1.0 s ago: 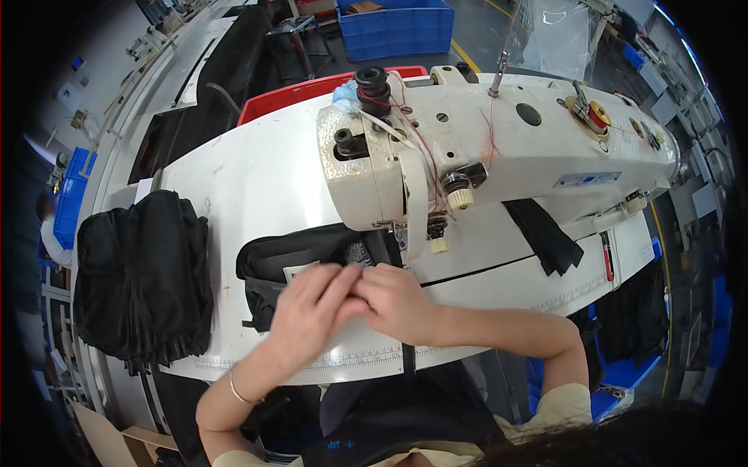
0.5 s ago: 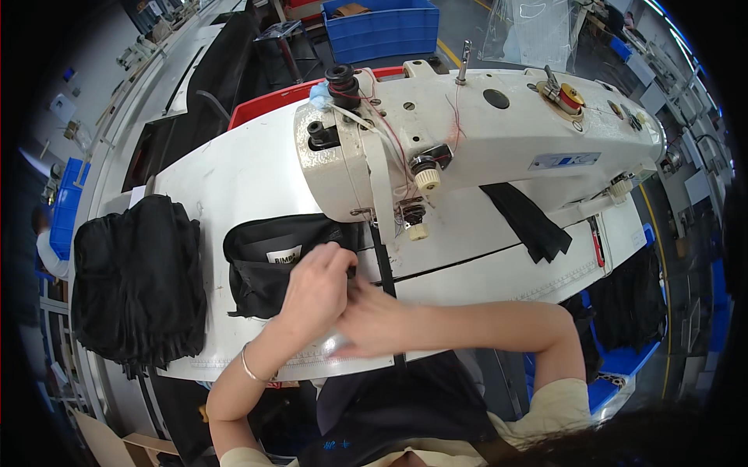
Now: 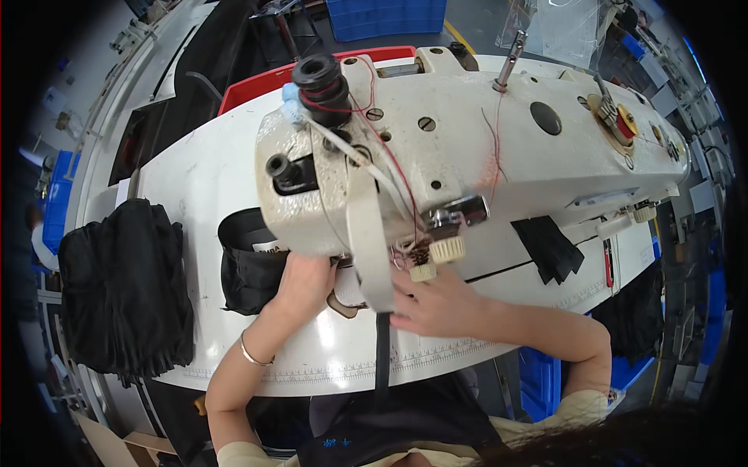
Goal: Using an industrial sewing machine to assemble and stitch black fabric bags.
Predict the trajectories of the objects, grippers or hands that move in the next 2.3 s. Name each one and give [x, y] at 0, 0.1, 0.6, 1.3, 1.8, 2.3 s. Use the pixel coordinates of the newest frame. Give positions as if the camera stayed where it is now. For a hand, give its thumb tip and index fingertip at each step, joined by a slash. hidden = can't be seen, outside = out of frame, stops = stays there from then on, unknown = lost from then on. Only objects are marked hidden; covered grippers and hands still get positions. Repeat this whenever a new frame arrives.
black fabric bag with white label: [259, 263] [253, 263] [251, 311] [255, 316] [253, 323] [255, 323]
left hand: [332, 264]/[338, 245] [343, 266]/[347, 244] [340, 290]/[346, 263] [341, 295]/[353, 275] [339, 300]/[348, 282] [346, 295]/[353, 284]
right hand: [397, 324]/[377, 281] [394, 298]/[381, 273] [412, 302]/[414, 297] [409, 312]/[413, 305] stops

